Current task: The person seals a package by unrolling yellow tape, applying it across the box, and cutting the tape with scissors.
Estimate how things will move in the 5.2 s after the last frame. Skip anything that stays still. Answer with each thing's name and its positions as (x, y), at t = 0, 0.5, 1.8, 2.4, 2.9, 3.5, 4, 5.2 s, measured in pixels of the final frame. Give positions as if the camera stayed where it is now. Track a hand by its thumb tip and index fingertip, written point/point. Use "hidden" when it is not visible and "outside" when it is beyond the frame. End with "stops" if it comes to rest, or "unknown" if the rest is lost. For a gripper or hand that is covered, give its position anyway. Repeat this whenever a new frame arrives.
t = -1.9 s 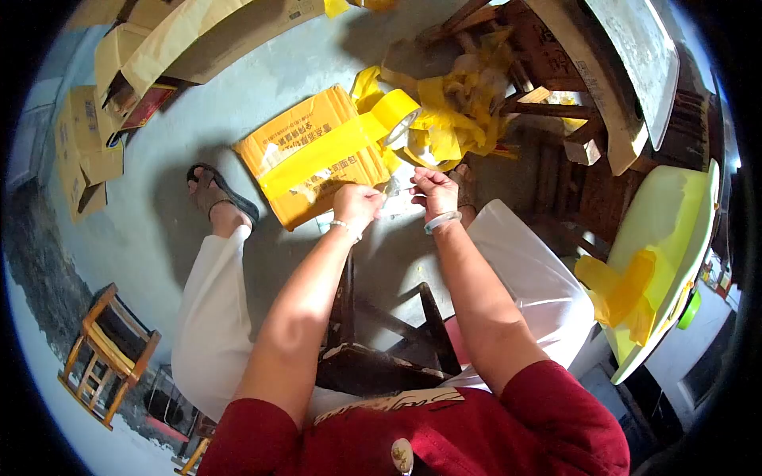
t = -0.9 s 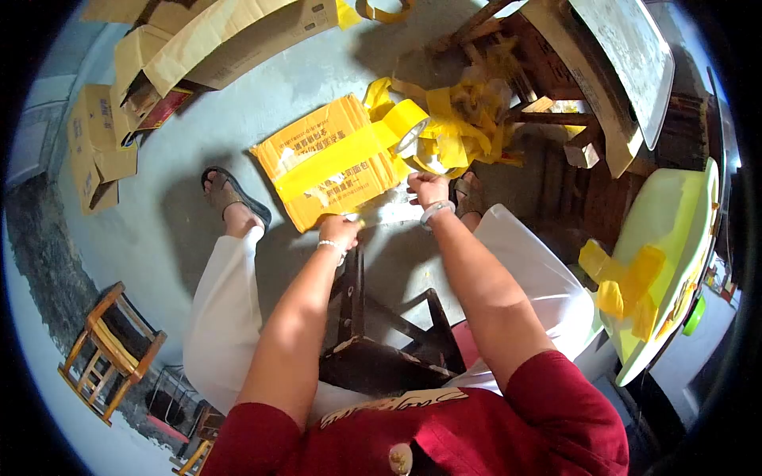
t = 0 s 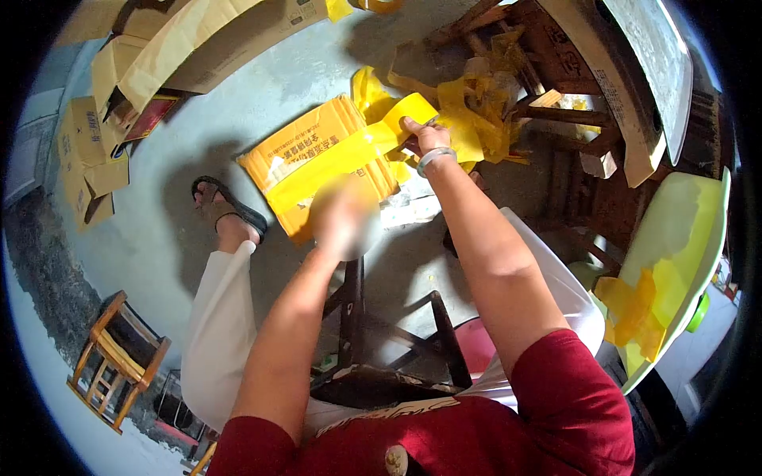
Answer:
orange cardboard box: (318, 164) (320, 164) (318, 163) (318, 163) (318, 163) (323, 158) (326, 157) (346, 178)
scissors: hidden hidden hidden hidden (689, 288) (706, 304) hidden (466, 177)
left hand: (359, 203)/(354, 194) (344, 197)/(339, 200) (359, 184)/(377, 192) (388, 229)/(386, 233) (372, 229)/(373, 238) (300, 211)/(296, 210) (300, 217)/(293, 221) (404, 122)/(398, 102)
right hand: (406, 118)/(409, 123) (416, 128)/(420, 131) (369, 210)/(370, 217) (634, 246)/(631, 219) (684, 298)/(684, 299) (695, 301)/(691, 305) unknown

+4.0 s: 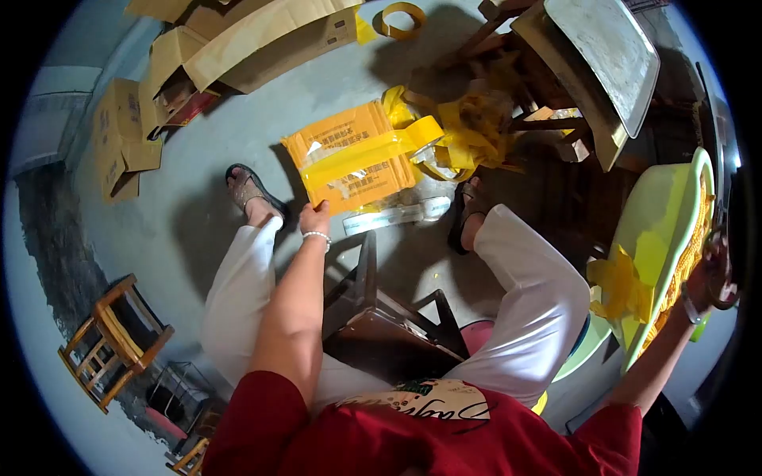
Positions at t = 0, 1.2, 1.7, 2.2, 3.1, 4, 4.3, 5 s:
orange cardboard box: (350, 157) (382, 150) stops
yellow tape roll: (424, 134) (425, 123) (422, 131) (422, 132) (421, 134) (427, 114) (425, 101) (446, 77)
scissors: (718, 271) (465, 163) (431, 174) (428, 167) (424, 160) (448, 173) (432, 161) hidden
left hand: (326, 200)/(319, 206) (417, 125)/(413, 110) (410, 136)/(404, 132) (406, 136)/(404, 131) (404, 134)/(405, 129) (417, 121)/(417, 118) (416, 108)/(417, 103) (435, 89)/(432, 80)
right hand: (726, 249)/(729, 239) (469, 173)/(458, 167) (433, 175)/(427, 186) (428, 168)/(424, 178) (424, 161)/(417, 165) (451, 180)/(451, 170) (430, 175)/(432, 166) (401, 141)/(404, 139)

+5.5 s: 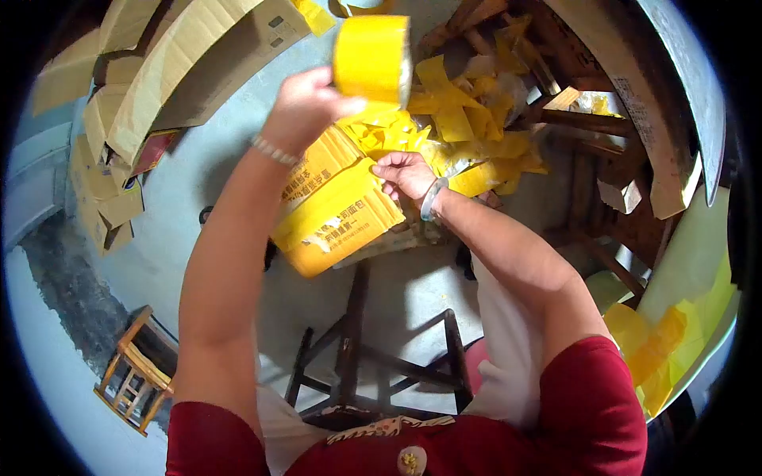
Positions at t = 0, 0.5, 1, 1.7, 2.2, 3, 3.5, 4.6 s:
orange cardboard box: (331, 200) (331, 200) (331, 200) (312, 200) (312, 200) (320, 205) (329, 199) (339, 193)
yellow tape roll: (373, 61) (236, 294) (237, 288) (239, 283) (238, 278) (183, 298) (160, 302) (155, 305)
left hand: (360, 102)/(363, 82) (235, 350)/(229, 323) (240, 348)/(230, 320) (245, 342)/(235, 314) (239, 336)/(232, 310) (199, 344)/(191, 318) (178, 336)/(173, 315) (174, 342)/(165, 315)
right hand: (373, 169)/(376, 171) (373, 164)/(375, 168) (394, 164)/(391, 154) (387, 206)/(381, 176) (365, 210)/(376, 163) (370, 244)/(358, 212) (350, 268)/(328, 248) (313, 167)/(309, 173)

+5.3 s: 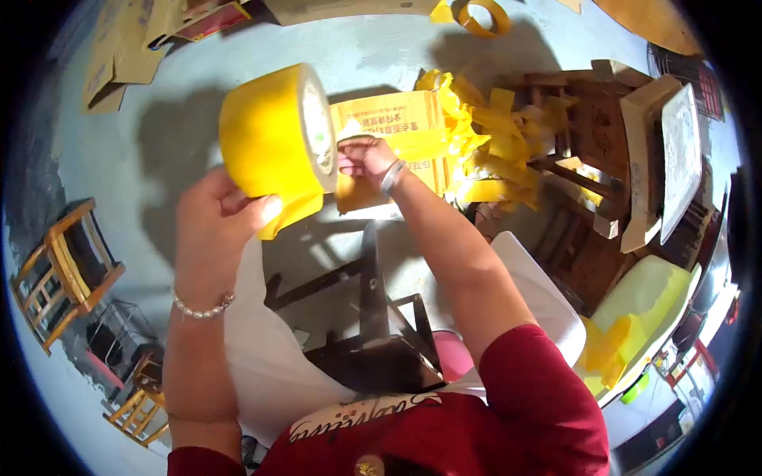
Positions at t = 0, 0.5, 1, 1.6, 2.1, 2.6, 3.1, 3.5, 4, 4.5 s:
yellow tape roll: (279, 133) (291, 137) (294, 135) (315, 141) (324, 147) (310, 144) (313, 140) (321, 139) (353, 153) (394, 180)
clump of yellow tape scraps: (491, 143) (491, 143) (491, 143) (491, 143) (491, 143) (496, 137) (495, 141) (517, 158) (523, 166) (523, 166)
left hand: (271, 202)/(267, 164) (290, 204)/(279, 170) (292, 199)/(285, 164) (316, 202)/(310, 165) (325, 207)/(319, 175) (305, 198)/(297, 169) (310, 195)/(303, 166) (317, 195)/(308, 165) (353, 210)/(353, 177) (392, 238)/(397, 209)
right hand: (345, 148)/(340, 145) (439, 122)/(431, 119) (476, 138)/(469, 135) (464, 152)/(459, 144) (470, 145)/(478, 151) (472, 147)/(477, 150) (485, 161)/(484, 165) (545, 201)/(538, 198) (546, 213)/(546, 216) (442, 282)/(449, 227)

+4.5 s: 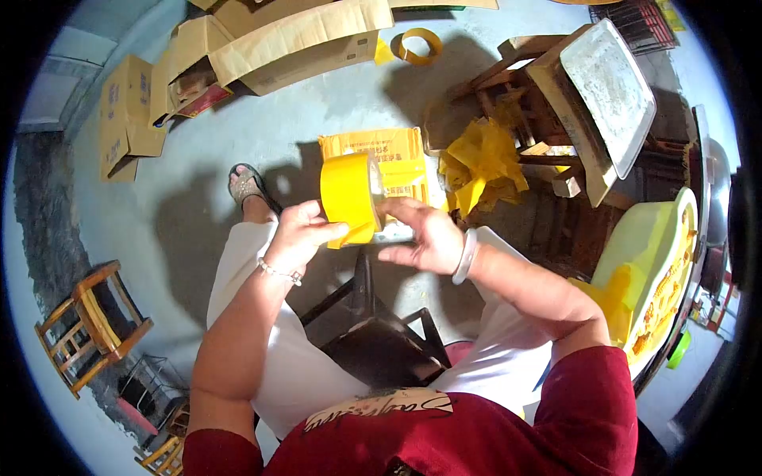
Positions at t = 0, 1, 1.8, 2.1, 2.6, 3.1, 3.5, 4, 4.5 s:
yellow tape roll: (352, 194) (367, 223) (624, 85) (635, 90) (619, 83) (623, 92) stops
yellow tape strip: hidden hidden hidden hidden hidden hidden hidden (476, 172) (478, 188)
left hand: (344, 227)/(347, 208) (359, 251)/(368, 243) (372, 229)/(387, 211) (371, 221)/(383, 207) (373, 219)/(384, 207) (379, 225)/(384, 216) (401, 217)/(402, 197) (466, 165)/(466, 155) (469, 164)/(471, 163)
right hand: (386, 251)/(382, 210) (378, 254)/(376, 228) (634, 125)/(635, 105) (640, 98)/(636, 90) (649, 101)/(635, 87) (500, 175)/(511, 157) (491, 164)/(494, 160) (496, 174)/(493, 168) (501, 194)/(501, 193)

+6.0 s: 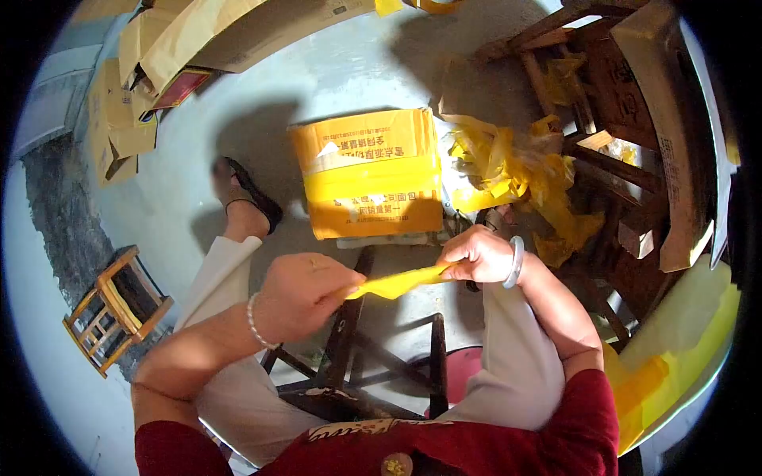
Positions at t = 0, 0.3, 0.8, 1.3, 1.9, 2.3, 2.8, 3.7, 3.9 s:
yellow tape strip: (399, 282) (379, 245) (354, 200) (341, 205) (349, 189) (355, 183) (363, 174) (366, 168) (364, 166)
left hand: (349, 290)/(356, 282) (293, 242)/(301, 230) (290, 167)/(291, 164) (293, 152)/(294, 146) (319, 121)/(320, 118) (327, 113)/(325, 112) (350, 96)/(348, 94) (359, 86)/(358, 85) (360, 84)/(359, 81)
right hand: (448, 275)/(441, 268) (451, 244)/(444, 237) (422, 236)/(424, 234) (383, 264)/(383, 266) (377, 255)/(376, 257) (382, 253)/(381, 255) (378, 249)/(377, 252) (372, 245)/(371, 249) (369, 248)/(367, 251)

